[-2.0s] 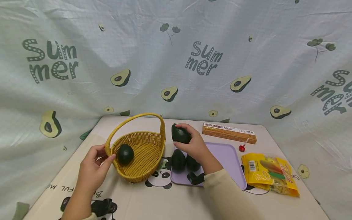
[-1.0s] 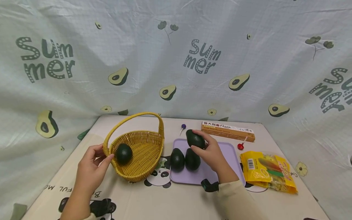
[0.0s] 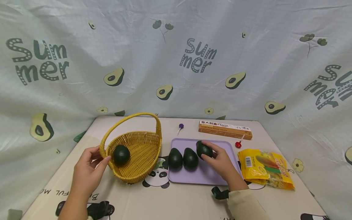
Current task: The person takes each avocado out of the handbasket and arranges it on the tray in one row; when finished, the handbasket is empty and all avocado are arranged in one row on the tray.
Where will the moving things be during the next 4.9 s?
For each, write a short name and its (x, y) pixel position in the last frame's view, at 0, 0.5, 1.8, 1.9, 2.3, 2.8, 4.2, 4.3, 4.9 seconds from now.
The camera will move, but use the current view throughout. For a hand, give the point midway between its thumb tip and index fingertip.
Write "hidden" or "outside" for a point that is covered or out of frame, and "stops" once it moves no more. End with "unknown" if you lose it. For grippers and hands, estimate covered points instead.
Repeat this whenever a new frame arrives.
dark green avocado: (204, 150) (206, 154) (207, 157) stops
right hand: (199, 148) (201, 151) (201, 156) (201, 156) (202, 154) (202, 152) (190, 142) (188, 141) (177, 140)

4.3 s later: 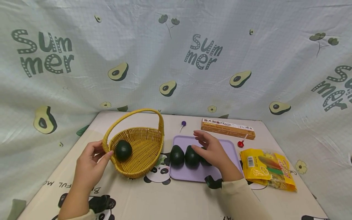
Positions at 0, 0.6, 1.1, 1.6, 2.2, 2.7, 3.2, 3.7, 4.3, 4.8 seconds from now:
right hand: (190, 139) (179, 138) (171, 135) (163, 133) (151, 133) (141, 134) (132, 138) (127, 140) (119, 143) (113, 147)

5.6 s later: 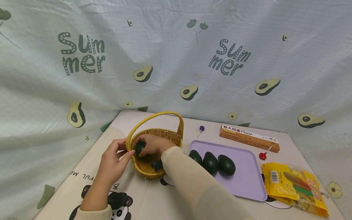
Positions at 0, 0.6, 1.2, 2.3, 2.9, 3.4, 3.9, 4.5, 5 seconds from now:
dark green avocado: (141, 148) (146, 144) (155, 141) (187, 143) (213, 141) (229, 145) (241, 154) (244, 163) (244, 167)
right hand: (135, 150) (139, 146) (146, 142) (180, 142) (207, 141) (225, 143) (236, 153) (240, 161) (240, 165)

